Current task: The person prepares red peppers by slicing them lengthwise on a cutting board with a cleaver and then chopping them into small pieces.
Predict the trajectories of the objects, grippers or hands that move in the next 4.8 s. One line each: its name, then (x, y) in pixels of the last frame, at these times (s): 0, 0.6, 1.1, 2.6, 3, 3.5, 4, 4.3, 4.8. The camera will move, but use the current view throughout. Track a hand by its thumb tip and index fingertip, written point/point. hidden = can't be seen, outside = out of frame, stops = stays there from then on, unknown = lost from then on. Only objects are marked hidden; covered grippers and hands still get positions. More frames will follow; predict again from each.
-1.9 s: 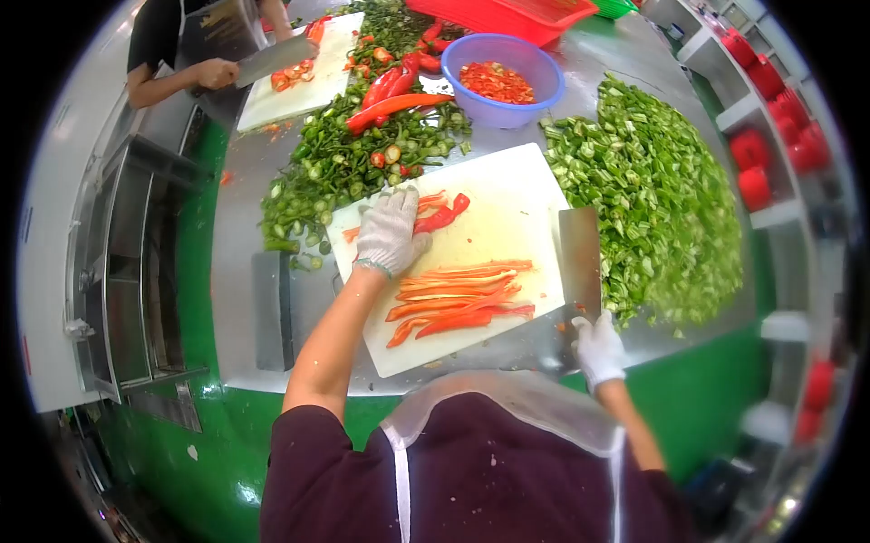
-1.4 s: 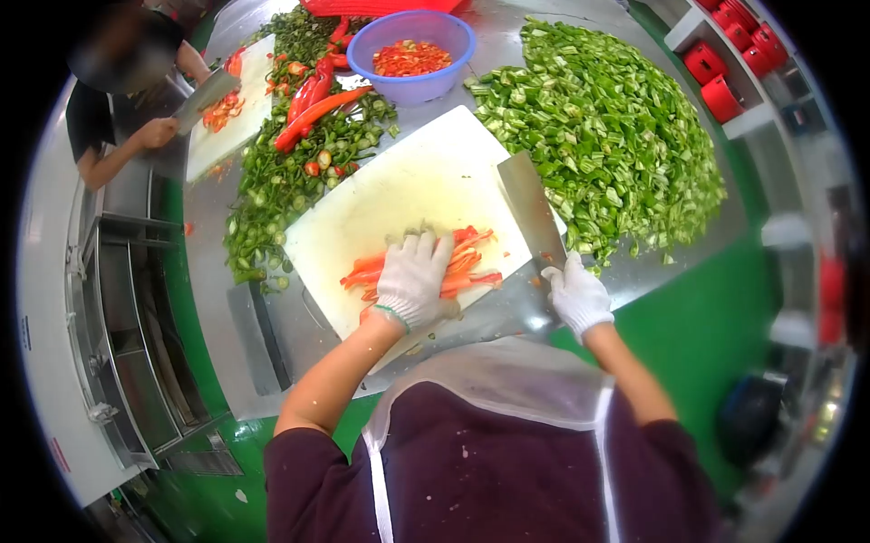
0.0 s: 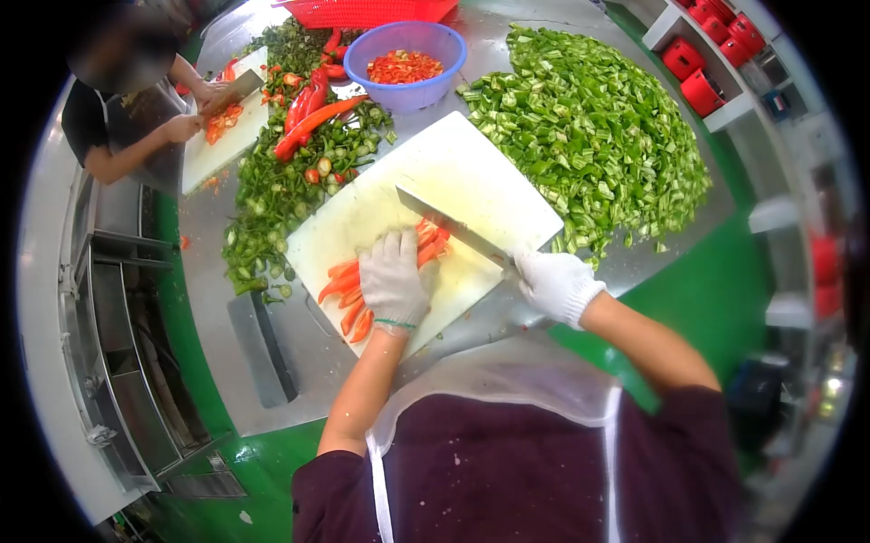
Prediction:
steel cleaver: (454, 228) (438, 210) (415, 222) (426, 238) (399, 221) (389, 221) (391, 238) (417, 255) (403, 257)
bunch of red pepper strips: (385, 276) (377, 275) (375, 278) (374, 275) (372, 276) (364, 287) (361, 290) stops
left hand: (430, 266)/(409, 229) (419, 251)/(412, 236) (420, 250)/(414, 242) (396, 261)/(390, 252) (399, 256)/(392, 250) (399, 260)/(390, 256) (395, 262)/(387, 261) (393, 261)/(387, 259) (385, 264)/(382, 261)
right hand: (520, 276)/(520, 266) (495, 250)/(497, 243) (481, 256)/(481, 250) (499, 284)/(499, 279) (455, 255)/(460, 258) (438, 256)/(445, 251) (452, 277)/(457, 268) (481, 306)/(484, 294) (472, 304)/(474, 292)

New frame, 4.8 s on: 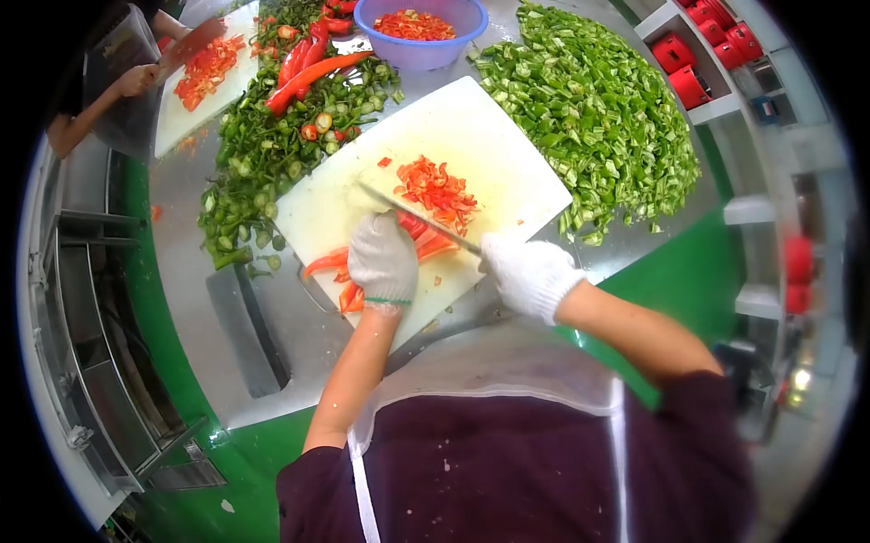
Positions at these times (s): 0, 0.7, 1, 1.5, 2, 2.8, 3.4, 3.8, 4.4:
steel cleaver: (421, 221) (385, 205) (426, 207) (452, 197) (426, 179) (445, 210) (439, 202) (404, 202) (463, 229)
bunch of red pepper strips: (379, 259) (375, 264) (380, 261) (411, 245) (407, 245) (417, 242) (422, 242) (421, 248) (421, 250)
pile of diced red pepper: (436, 191) (436, 191) (441, 183) (463, 185) stops
left hand: (394, 229)/(391, 226) (391, 227)/(392, 229) (415, 238)/(396, 210) (448, 251)/(419, 205) (441, 252)/(417, 211) (431, 262)/(423, 233) (427, 261)/(426, 242) (430, 261)/(427, 245) (439, 256)/(431, 243)
right hand: (498, 274)/(498, 261) (453, 251)/(453, 242) (483, 236)/(492, 233) (522, 237)/(517, 225) (482, 217)/(487, 213) (523, 255)/(520, 246) (515, 252)/(513, 244) (470, 230)/(475, 225) (526, 269)/(526, 259)

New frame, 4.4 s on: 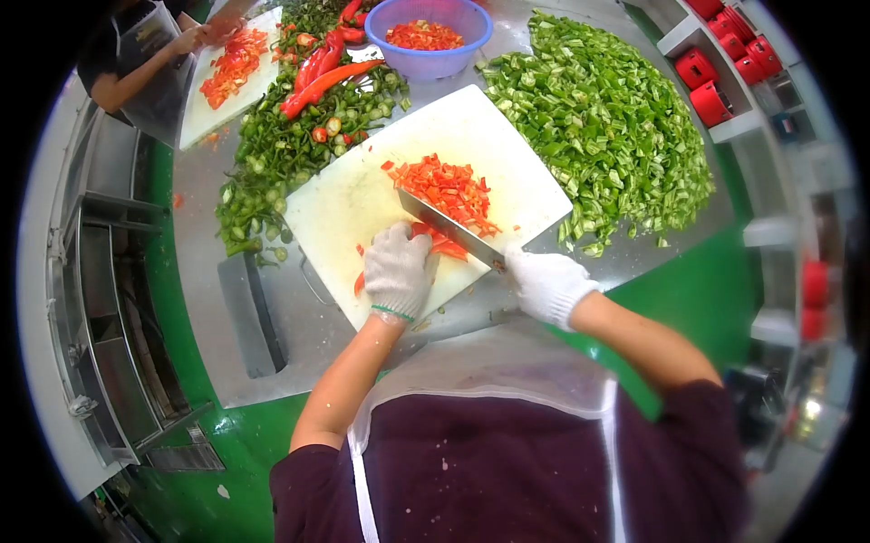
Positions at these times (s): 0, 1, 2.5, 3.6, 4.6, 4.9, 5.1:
steel cleaver: (453, 231) (474, 178) (416, 208) (418, 215) (413, 213) (395, 196) (413, 205)
left hand: (431, 256)/(424, 243) (453, 258)/(426, 216) (421, 262)/(419, 248) (422, 282)/(412, 258) (416, 265)/(416, 249) (416, 268)/(417, 253) (417, 269)/(417, 256)
right hand: (513, 272)/(514, 263) (513, 237)/(523, 227) (485, 237)/(489, 236) (479, 239)/(485, 235) (491, 240)/(493, 233) (454, 221)/(460, 221) (483, 235)/(486, 226)

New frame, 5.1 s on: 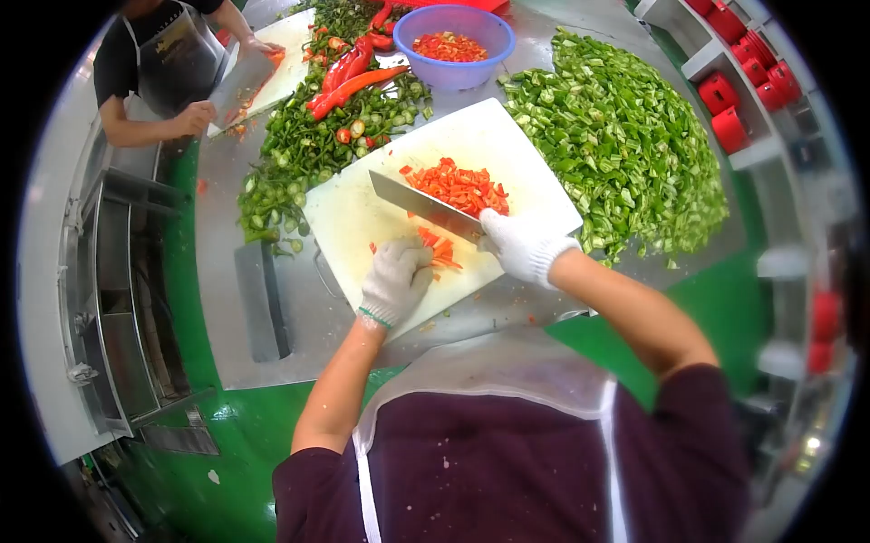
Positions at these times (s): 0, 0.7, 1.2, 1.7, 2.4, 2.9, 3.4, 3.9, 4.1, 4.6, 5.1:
steel cleaver: (427, 208) (418, 229) (415, 226) (425, 218) (411, 216) (402, 213) (387, 202) (414, 230) (410, 246) (401, 229) (392, 234)
bunch of red pepper strips: (434, 250) (430, 258) (432, 260) (438, 259) (429, 253) (434, 252) (428, 250) (418, 260) (419, 261) (422, 262) (423, 270)
left hand: (426, 270)/(427, 258) (419, 276)/(419, 258) (419, 277)/(420, 262) (428, 272)/(424, 262) (427, 266)/(421, 256) (429, 267)/(424, 259) (429, 268)/(424, 258) (386, 270)/(382, 261) (403, 261)/(394, 252) (406, 267)/(398, 259) (410, 268)/(403, 265)
right hand: (491, 242)/(495, 234) (490, 254)/(487, 247) (486, 254)/(485, 246) (475, 248)/(483, 239) (469, 244)/(471, 235) (461, 231)/(464, 225) (444, 228)/(445, 220) (485, 261)/(486, 249) (494, 274)/(489, 262) (476, 255)/(474, 246) (466, 260)/(465, 253)

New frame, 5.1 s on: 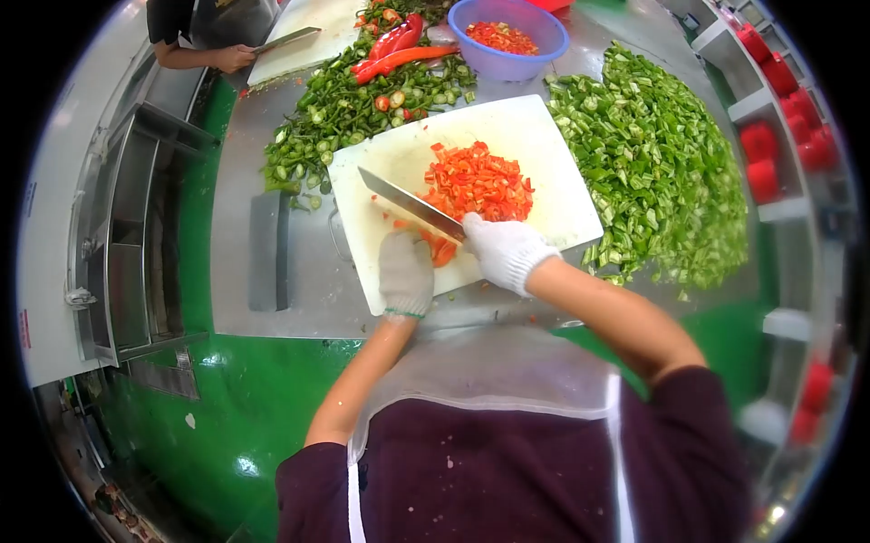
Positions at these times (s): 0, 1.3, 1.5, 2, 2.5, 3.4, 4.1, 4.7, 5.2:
steel cleaver: (412, 205) (386, 216) (406, 229) (414, 186) (427, 238) (538, 163) (533, 189) (566, 219) (559, 206)
pile of diced red pepper: (478, 183) (478, 183) (478, 183) (478, 183) (478, 183) (487, 192) (509, 190) (480, 191) (484, 190)
left hand: (423, 243)/(417, 239) (412, 260)/(408, 251) (401, 241)/(394, 237) (438, 269)/(425, 260) (412, 260)/(404, 260) (495, 260)/(481, 209) (467, 189)/(485, 171) (480, 145)/(486, 135) (449, 200)/(453, 187)
right hand: (481, 245)/(481, 238) (449, 247)/(450, 239) (475, 259)/(475, 250) (463, 233)/(470, 226) (502, 278)/(498, 270) (559, 222)/(570, 220) (540, 252)/(546, 258) (560, 269)/(565, 260) (559, 267)/(561, 257)

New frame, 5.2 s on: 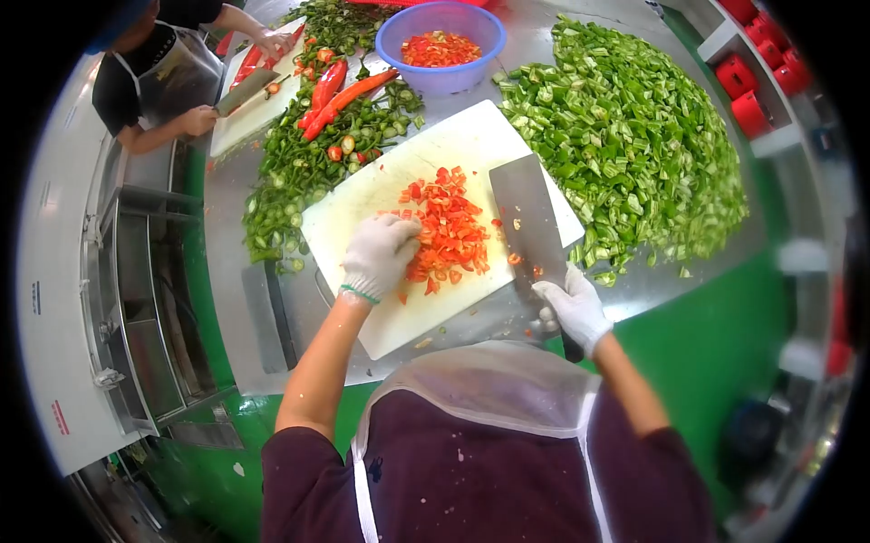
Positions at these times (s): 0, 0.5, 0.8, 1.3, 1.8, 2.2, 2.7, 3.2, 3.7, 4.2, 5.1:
steel cleaver: (527, 221) (426, 274) (403, 292) (383, 277) (370, 288) (385, 242) (552, 231) (485, 242) (484, 243) (465, 59) (514, 206)
pile of diced red pepper: (442, 231) (423, 238) (423, 238) (423, 238) (423, 238) (438, 219) (446, 221) (448, 219) (452, 211) (437, 31) (428, 39)
left hand: (414, 243)/(415, 229) (377, 303)/(368, 302) (361, 314)/(354, 306) (388, 301)/(384, 297) (392, 303)/(387, 303) (417, 317)/(402, 303) (452, 248)/(391, 203) (495, 265)/(446, 211) (496, 247)/(454, 200) (489, 46)/(440, 10) (459, 190)/(429, 147)
right hand: (538, 285)/(541, 272) (482, 315)/(497, 298) (476, 311)/(478, 304) (453, 295)/(452, 287) (438, 297)/(438, 289) (431, 277)/(437, 265) (550, 281)/(555, 272) (490, 305)/(491, 293) (486, 307)/(491, 289) (465, 104)/(472, 99) (517, 259)/(517, 252)

